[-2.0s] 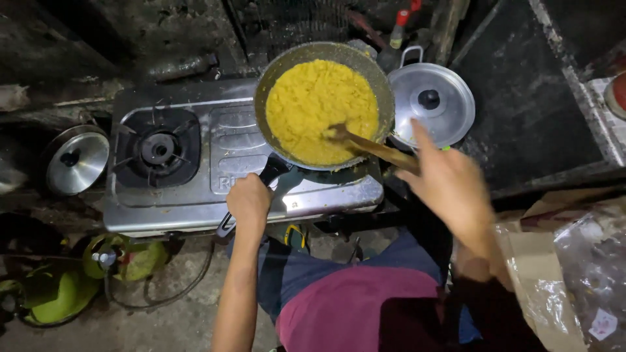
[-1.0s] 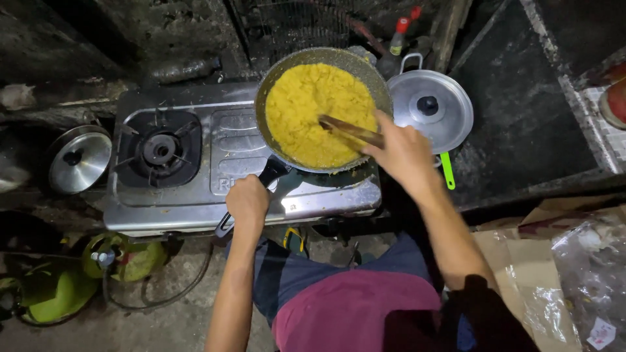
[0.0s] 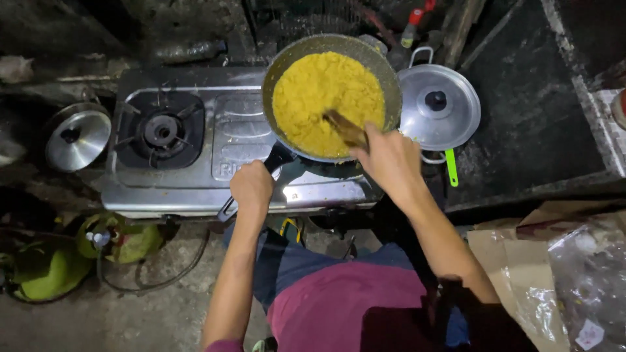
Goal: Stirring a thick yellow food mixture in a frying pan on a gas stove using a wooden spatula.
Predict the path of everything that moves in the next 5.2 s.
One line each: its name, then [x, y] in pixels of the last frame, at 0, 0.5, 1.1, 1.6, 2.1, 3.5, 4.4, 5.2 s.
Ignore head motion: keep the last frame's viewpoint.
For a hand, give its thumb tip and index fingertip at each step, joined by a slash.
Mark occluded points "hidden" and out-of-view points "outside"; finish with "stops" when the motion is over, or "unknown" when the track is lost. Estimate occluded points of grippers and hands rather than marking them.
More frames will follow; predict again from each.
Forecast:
wooden spatula: [350, 132] [345, 137] [377, 120] [381, 132] [390, 136] [383, 127] [426, 138] [421, 152]
right hand: [353, 155]/[365, 131] [351, 159]/[362, 134] [382, 141]/[395, 123] [394, 155]/[407, 142] [404, 157]/[417, 136] [396, 147]/[404, 124] [464, 165]/[460, 134] [447, 171]/[446, 147]

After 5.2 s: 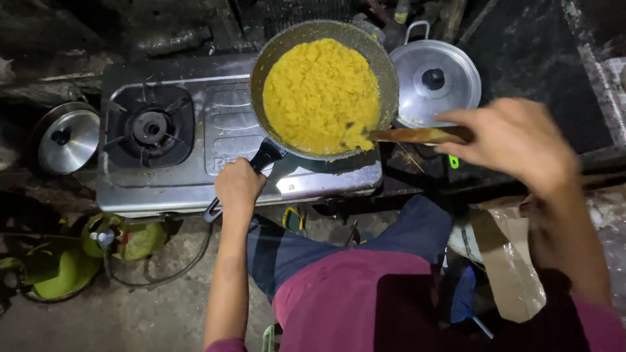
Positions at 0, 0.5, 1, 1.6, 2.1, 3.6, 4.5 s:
wooden spatula: [416, 135] [366, 113] [387, 124] [389, 109] [390, 105] [453, 169] [458, 186]
right hand: [444, 154]/[442, 129] [386, 129]/[389, 110] [455, 157]/[456, 144] [445, 154]/[448, 144] [448, 154]/[450, 140] [492, 215]/[511, 203] [506, 243]/[533, 224]

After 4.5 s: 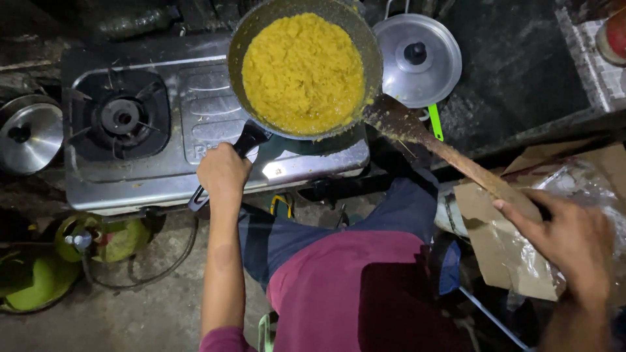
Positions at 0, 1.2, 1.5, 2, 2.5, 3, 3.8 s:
wooden spatula: [450, 156] [428, 60] [386, 96] [411, 71] [353, 118] [342, 87] [373, 120]
right hand: [500, 207]/[523, 188] [536, 48]/[509, 35] [458, 93]/[468, 69] [494, 55]/[495, 59] [379, 134]/[389, 131] [365, 136]/[365, 151] [411, 140]/[428, 129]

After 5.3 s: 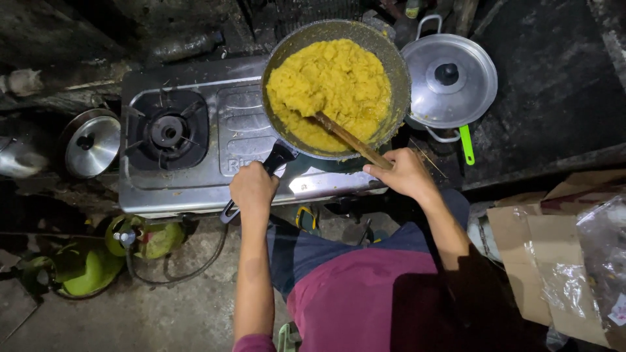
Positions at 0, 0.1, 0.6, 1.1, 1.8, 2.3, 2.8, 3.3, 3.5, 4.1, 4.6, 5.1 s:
wooden spatula: [352, 142] [350, 139] [355, 128] [372, 120] [437, 95] [411, 83] [404, 82] [406, 93] [414, 78] [409, 96] [391, 105] [375, 106]
right hand: [367, 171]/[377, 168] [368, 169]/[377, 169] [379, 153]/[365, 171] [403, 172]/[404, 180] [506, 125]/[506, 129] [444, 112]/[457, 103] [439, 105]/[444, 91] [459, 98]/[458, 92] [494, 96]/[490, 78] [460, 114]/[458, 104] [432, 125]/[430, 110] [433, 123]/[434, 114]

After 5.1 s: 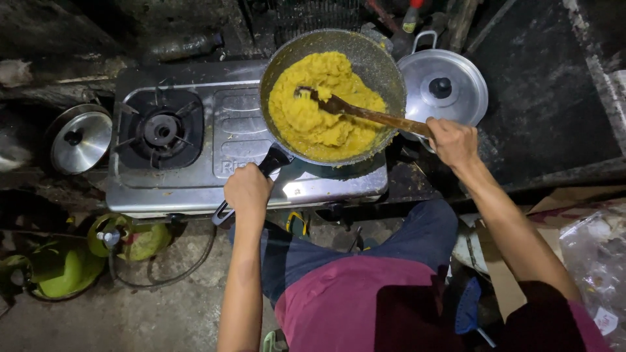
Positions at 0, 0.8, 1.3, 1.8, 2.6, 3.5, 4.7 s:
wooden spatula: [372, 115] [424, 96] [388, 127] [387, 125] [377, 130] [397, 84] [401, 123]
right hand: [428, 134]/[429, 125] [483, 113]/[481, 121] [422, 148]/[421, 134] [418, 148]/[419, 134] [433, 151]/[431, 137] [452, 89]/[451, 87] [450, 141]/[444, 126]

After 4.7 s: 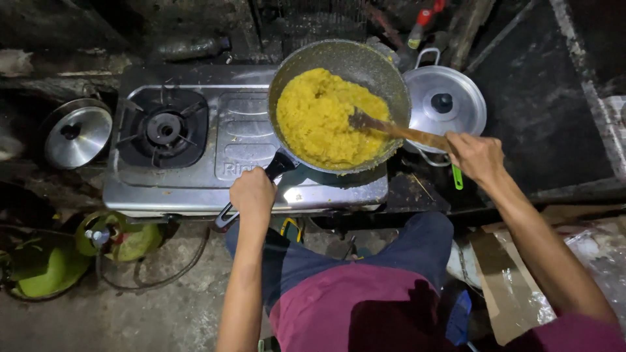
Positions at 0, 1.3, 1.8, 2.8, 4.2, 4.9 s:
wooden spatula: [404, 134] [392, 99] [399, 107] [442, 105] [442, 83] [436, 103]
right hand: [451, 154]/[446, 139] [436, 105]/[440, 98] [434, 117]/[439, 98] [505, 109]/[519, 95] [517, 58]/[529, 65] [511, 93]/[525, 86]

